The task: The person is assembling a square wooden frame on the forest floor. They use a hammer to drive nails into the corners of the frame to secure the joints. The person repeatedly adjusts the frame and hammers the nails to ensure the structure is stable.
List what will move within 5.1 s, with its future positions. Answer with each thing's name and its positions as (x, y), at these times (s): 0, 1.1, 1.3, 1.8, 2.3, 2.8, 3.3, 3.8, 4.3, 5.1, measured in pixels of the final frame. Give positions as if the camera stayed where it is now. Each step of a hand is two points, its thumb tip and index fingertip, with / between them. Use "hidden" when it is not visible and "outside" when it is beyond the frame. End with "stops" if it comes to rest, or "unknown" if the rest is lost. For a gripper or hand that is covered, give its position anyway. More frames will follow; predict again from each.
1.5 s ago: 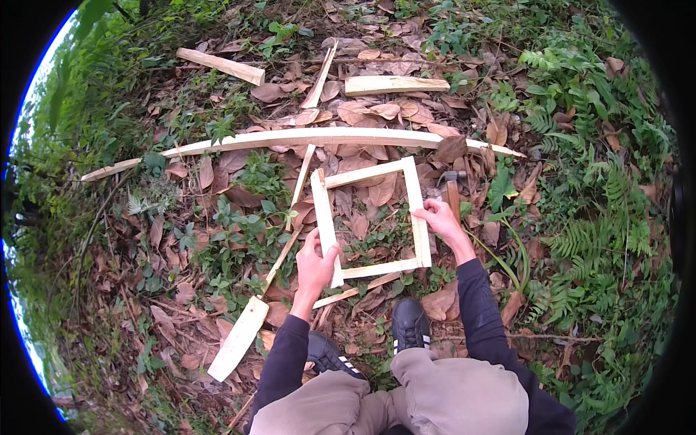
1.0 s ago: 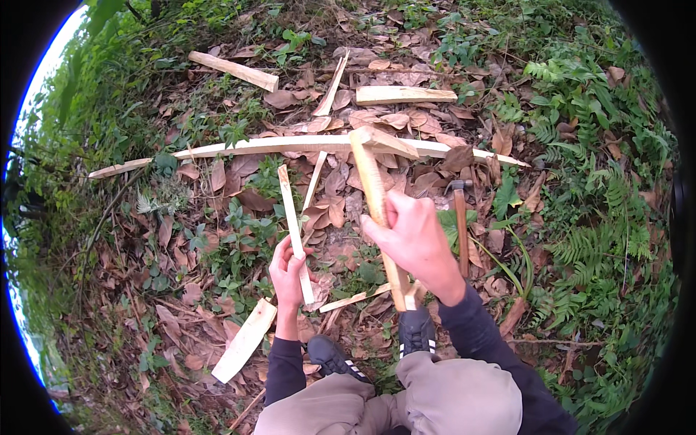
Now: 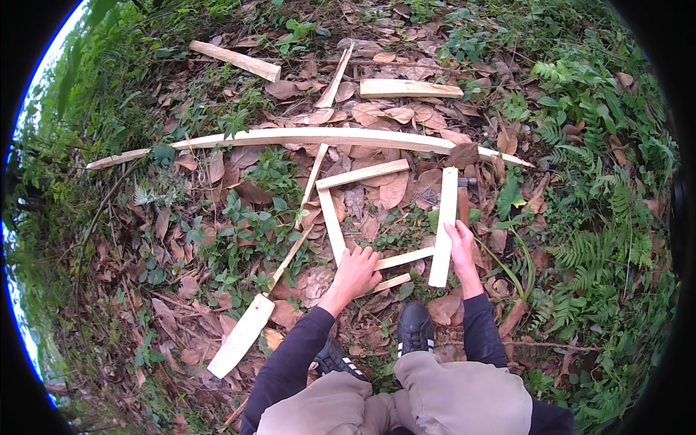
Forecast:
short pale wooden slat: (445, 226) (401, 216) (407, 218) (404, 224) (403, 221) stops
left hand: (380, 274)/(375, 258) (378, 280)/(363, 271) (378, 277)/(363, 267) (375, 276)/(361, 268) (375, 277)/(377, 266) (373, 276)/(376, 264) (371, 276)/(375, 265) (337, 239)/(315, 233) (328, 251)/(313, 249) (334, 245)/(320, 245)
right hand: (446, 223)/(443, 229) (404, 206)/(405, 215) (407, 215)/(413, 221) (403, 224)/(412, 224) (414, 275)/(419, 263) (412, 273)/(416, 263) (409, 274)/(416, 262) (396, 274)/(413, 261) (404, 273)/(411, 262) (397, 218)/(415, 212)

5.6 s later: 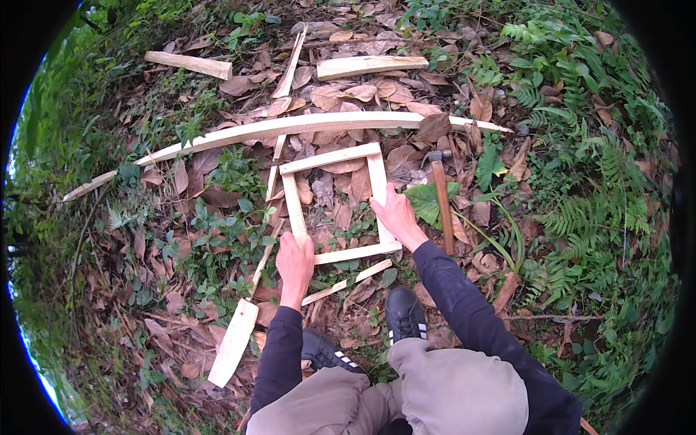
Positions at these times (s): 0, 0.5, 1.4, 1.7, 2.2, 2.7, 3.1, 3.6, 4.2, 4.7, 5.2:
claw hammer with wooden handle: (442, 195) (442, 195) (442, 195) (442, 195) (442, 195) (440, 179) (444, 240) (430, 262) (427, 260) (500, 219) (441, 268)
small metal nail: hidden hidden (404, 213) (397, 235) (389, 245) (384, 244) (391, 245) (390, 246) (393, 244) (388, 247) (386, 246)
left hand: (308, 239)/(294, 241) (308, 238)/(294, 241) (334, 241)/(321, 232) (399, 256)/(397, 241) (399, 252)/(390, 238) (385, 245)/(383, 240) (386, 251)/(388, 245) (385, 250)/(388, 245) (389, 249)/(391, 243) (385, 250)/(387, 245) (383, 251)/(385, 246)
right hand: (373, 200)/(388, 192) (374, 200)/(388, 192) (396, 216)/(407, 212) (413, 221)/(393, 231) (417, 224)/(402, 234) (438, 189)/(447, 190) (435, 251)/(436, 262) (425, 274)/(428, 274) (424, 269)/(431, 269) (491, 234)/(493, 236) (433, 284)/(433, 283)

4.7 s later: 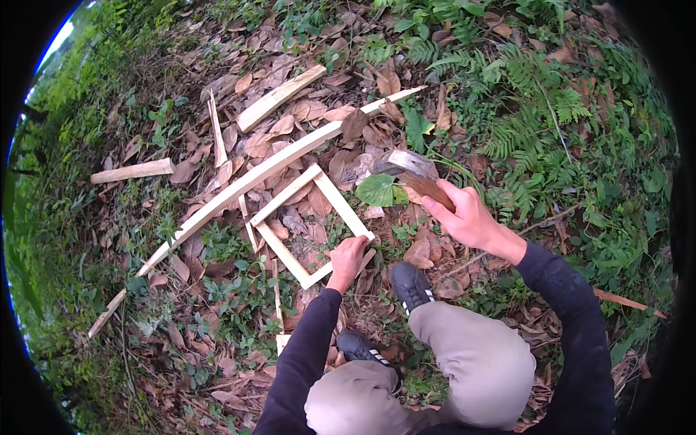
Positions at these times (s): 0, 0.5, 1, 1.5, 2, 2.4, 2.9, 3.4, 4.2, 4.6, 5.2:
claw hammer with wooden handle: (426, 189) (408, 240) (405, 255) (404, 246) (405, 250) (397, 253) (392, 251) (398, 254) (395, 255) (403, 259) (404, 259)
right hand: (426, 202)/(434, 199) (409, 254)/(411, 252) (408, 269)/(414, 264) (405, 259)/(409, 260) (407, 262)/(412, 261) (398, 264)/(404, 264) stops

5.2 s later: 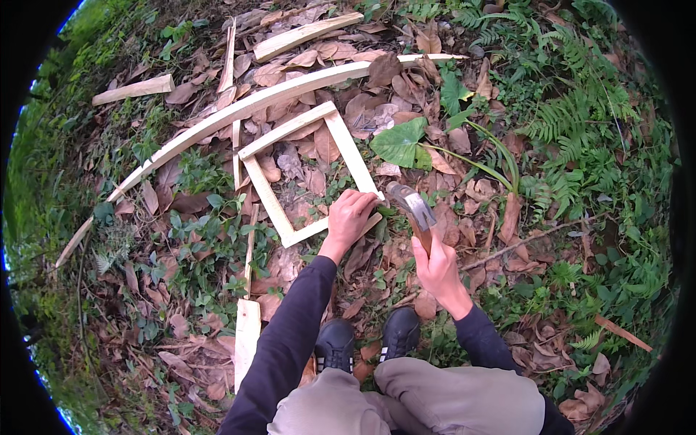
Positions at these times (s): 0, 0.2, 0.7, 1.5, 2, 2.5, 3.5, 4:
claw hammer with wooden handle: (421, 227) (403, 223) (409, 223) (424, 227) (414, 224) (413, 224) (432, 222) (406, 219)
left hand: (377, 202)/(375, 195) (377, 201)/(375, 195) (376, 202)/(376, 195) (376, 201)/(375, 194) (375, 204)/(374, 196) (357, 194)/(350, 198) stops

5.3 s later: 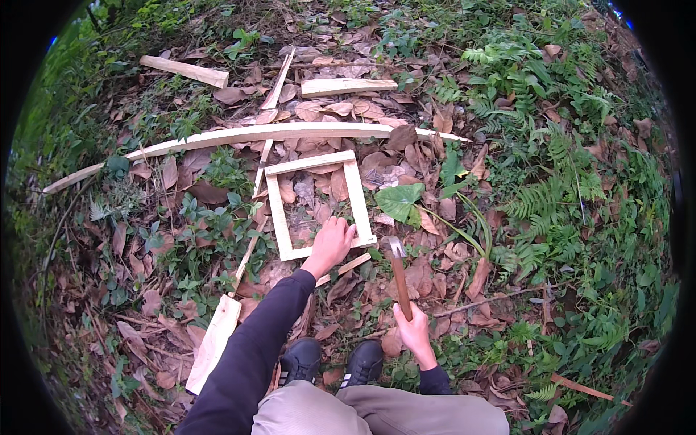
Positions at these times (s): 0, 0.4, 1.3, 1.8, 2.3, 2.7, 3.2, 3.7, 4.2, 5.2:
claw hammer with wooden handle: (400, 277) (399, 271) (405, 273) (403, 272) (403, 274) (426, 282) (414, 272) (394, 273) (395, 277) (410, 268)
left hand: (354, 229)/(343, 228) (339, 224)/(327, 219) stops

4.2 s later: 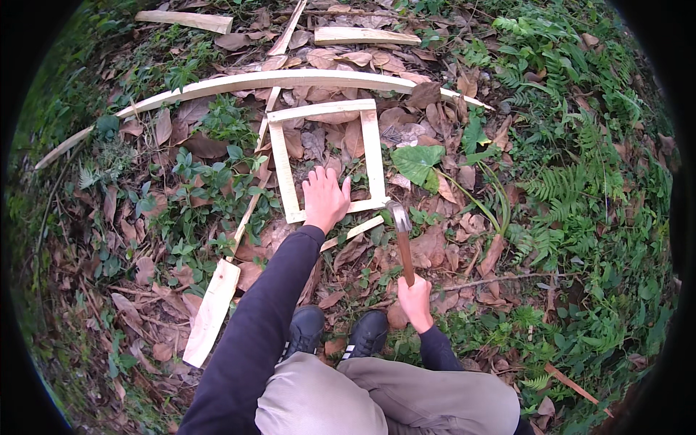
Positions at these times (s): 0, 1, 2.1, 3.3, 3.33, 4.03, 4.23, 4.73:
claw hammer with wooden handle: (403, 244) (420, 236) (440, 241) (463, 275) (425, 240) (484, 249) (486, 257) (466, 252)
left hand: (346, 179)/(330, 178) (347, 183)/(331, 181) (345, 178)/(328, 177) (346, 176)/(331, 176) (348, 176)/(332, 175) (361, 209)/(363, 192) stops
right hand: (406, 277)/(408, 281) (416, 269)/(418, 278) (424, 273)/(424, 280) (425, 269)/(426, 281) (414, 267)/(415, 278) (436, 277)/(439, 289) (436, 282)/(438, 290) (426, 282)/(428, 293)

